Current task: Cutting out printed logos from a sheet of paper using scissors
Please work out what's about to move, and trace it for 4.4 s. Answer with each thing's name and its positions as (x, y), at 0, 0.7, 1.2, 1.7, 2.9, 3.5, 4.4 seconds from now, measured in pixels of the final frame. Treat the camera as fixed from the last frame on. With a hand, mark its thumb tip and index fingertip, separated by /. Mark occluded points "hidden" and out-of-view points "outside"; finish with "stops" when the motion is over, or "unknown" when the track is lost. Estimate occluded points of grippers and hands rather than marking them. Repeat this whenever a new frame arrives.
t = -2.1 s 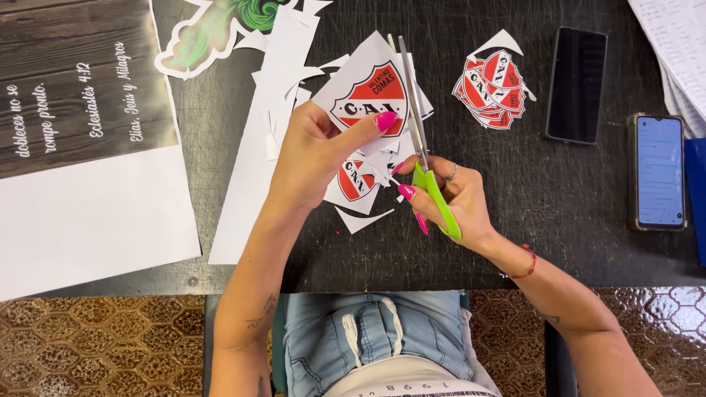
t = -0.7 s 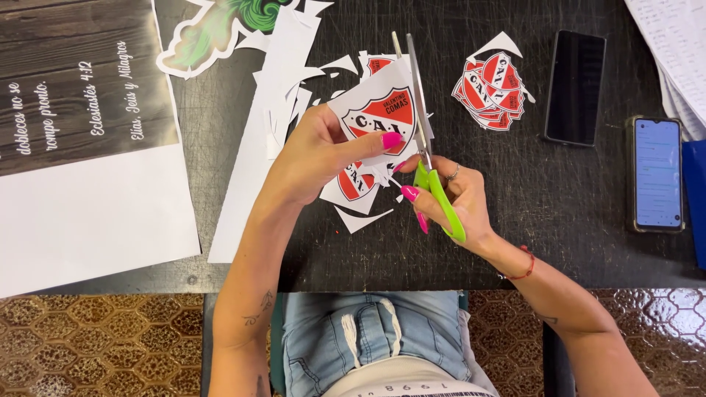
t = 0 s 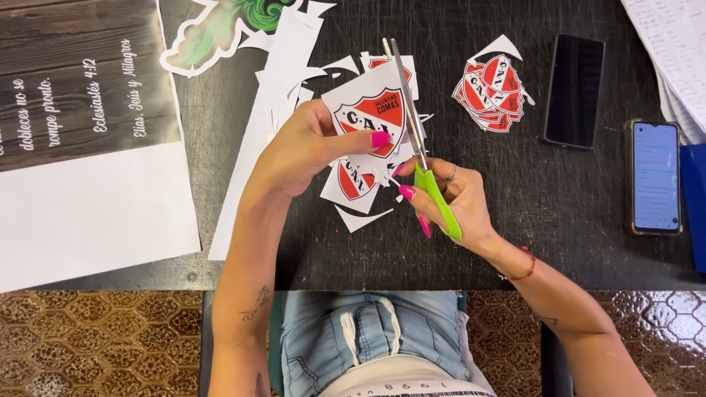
green-handled scissors: (420, 158) (420, 154) (422, 152) (421, 153) (432, 150) (446, 139) (413, 160)
red C.A.I. shield logo paper: (372, 119) (369, 76) (376, 92) (374, 92) (392, 91) (413, 93) (374, 101)
left hand: (384, 148)/(389, 126) (339, 70)/(334, 76) (353, 82)/(341, 91) (350, 85)/(337, 97) (367, 91)/(350, 101) (391, 107)/(374, 116) (364, 97)/(344, 111)
right hand: (404, 194)/(402, 179) (401, 195)/(394, 172) (401, 189)/(398, 163) (401, 186)/(398, 163) (410, 181)/(405, 167) (419, 170)/(414, 157) (395, 200)/(391, 178)

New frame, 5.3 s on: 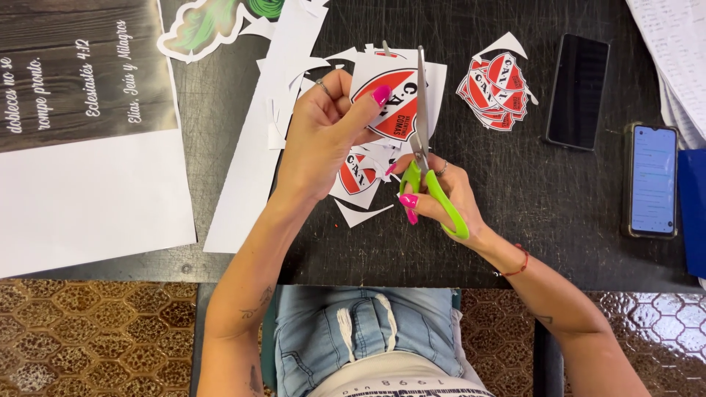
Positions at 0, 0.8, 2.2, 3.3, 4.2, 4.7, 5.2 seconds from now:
green-handled scissors: (421, 158) (434, 151) (426, 154) (425, 155) (434, 153) (436, 155) (438, 158)
red C.A.I. shield logo paper: (392, 100) (405, 98) (391, 105) (390, 109) (406, 115) (410, 120) (423, 123)
left hand: (379, 96)/(361, 110) (394, 105)/(386, 106) (381, 97)/(365, 106) (381, 100)/(364, 109) (394, 114)/(384, 121) (401, 121)/(401, 109) (421, 129)/(426, 116)
right hand: (400, 197)/(397, 173) (410, 186)/(404, 172) (404, 191)/(399, 171) (403, 192)/(399, 171) (409, 188)/(403, 171) (409, 187)/(404, 174) (410, 186)/(416, 175)

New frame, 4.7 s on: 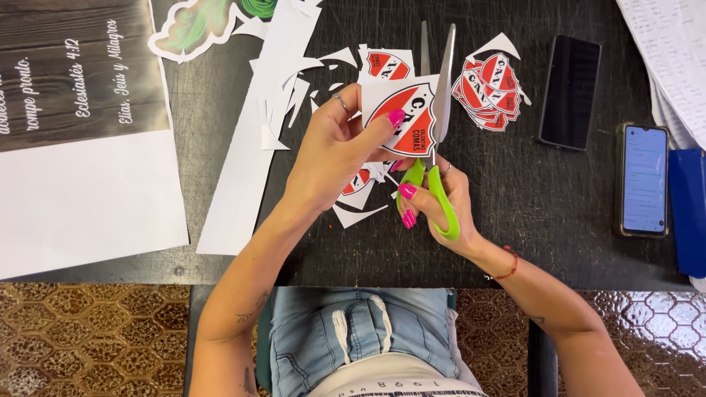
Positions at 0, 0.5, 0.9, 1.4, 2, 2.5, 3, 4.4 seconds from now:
green-handled scissors: (430, 154) (433, 157) (431, 157) (419, 158) (421, 158) (423, 158) (430, 154) (477, 121)
red C.A.I. shield logo paper: (404, 119) (417, 123) (420, 123) (383, 115) (385, 119) (388, 122) (399, 124) (403, 136)
left hand: (394, 120)/(395, 108) (414, 129)/(419, 115) (420, 128)/(418, 128) (371, 94)/(359, 105) (377, 99)/(356, 113) (378, 107)/(355, 117) (389, 112)/(366, 124) (422, 144)/(419, 132)
right hand: (403, 186)/(398, 173) (404, 185)/(410, 175) (403, 182)/(400, 172) (394, 194)/(389, 176) (397, 193)/(392, 176) (399, 194)/(392, 175) (404, 187)/(400, 174) (429, 146)/(450, 120)

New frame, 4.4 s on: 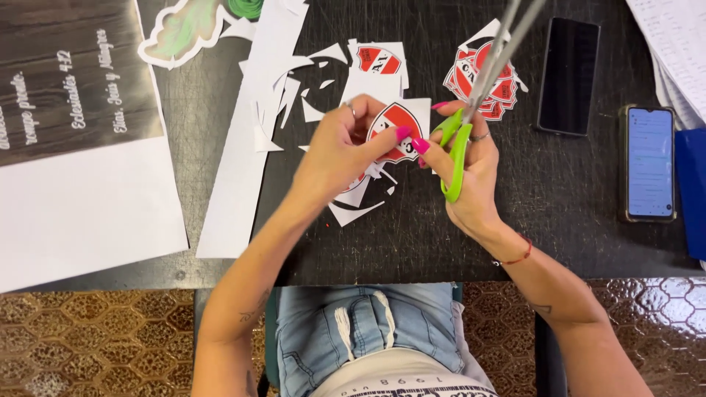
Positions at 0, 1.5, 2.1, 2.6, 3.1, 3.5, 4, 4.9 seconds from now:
green-handled scissors: (469, 112) (411, 140) (411, 144) (409, 146) (407, 151) (407, 152) (413, 147) (411, 152)
red C.A.I. shield logo paper: (394, 131) (365, 91) (361, 89) (355, 90) (347, 93) (348, 93) (368, 118) (363, 122)
left hand: (412, 138)/(409, 126) (378, 99)/(373, 87) (372, 99)/(336, 122) (364, 100)/(351, 108) (357, 102)/(347, 107) (356, 105)/(347, 105) (372, 128)/(372, 125) (365, 134)/(366, 131)
right hand: (421, 140)/(442, 113) (392, 177)/(389, 150) (390, 176)/(391, 158) (392, 177)/(389, 162) (391, 182)/(387, 170) (390, 183)/(388, 173) (389, 185)/(394, 160) (389, 187)/(389, 172)

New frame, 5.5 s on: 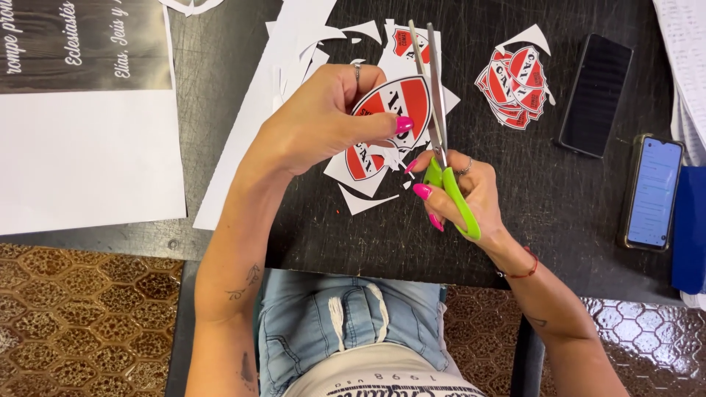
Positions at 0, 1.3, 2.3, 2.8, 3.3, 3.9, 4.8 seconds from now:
green-handled scissors: (440, 156) (416, 146) (419, 180) (453, 138) (548, 89) (463, 124) (469, 129)
red C.A.I. shield logo paper: (395, 111) (356, 70) (528, 67) stops
red C.A.I. shield logo paper: hidden hidden (419, 81) (419, 27) (457, 109) (450, 49) (454, 53)
left hand: (396, 129)/(388, 128) (374, 93)/(378, 73) (410, 106)/(413, 26) (395, 50)/(400, 39) (439, 120)/(431, 102) (438, 80)/(434, 70) (441, 85)/(442, 71)
right hand: (418, 187)/(416, 174) (409, 188)/(403, 183) (423, 219)/(400, 218) (450, 156)/(419, 151) (490, 111)/(522, 86) (434, 165)/(433, 128) (440, 164)/(438, 143)

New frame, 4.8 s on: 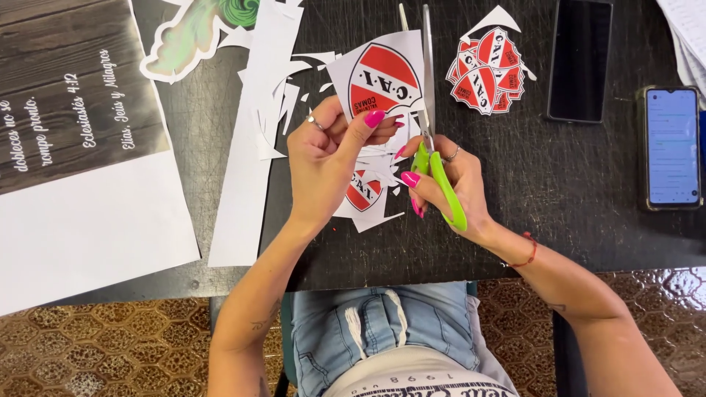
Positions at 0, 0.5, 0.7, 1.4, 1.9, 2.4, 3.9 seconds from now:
red C.A.I. shield logo paper: (383, 83) (378, 79) (374, 79) (365, 77) (386, 95) (385, 96) (372, 91)
left hand: (378, 113)/(378, 99) (375, 114)/(373, 97) (367, 113)/(369, 97) (359, 111)/(360, 93) (377, 123)/(381, 108) (376, 124)/(375, 98) (349, 116)/(335, 70)

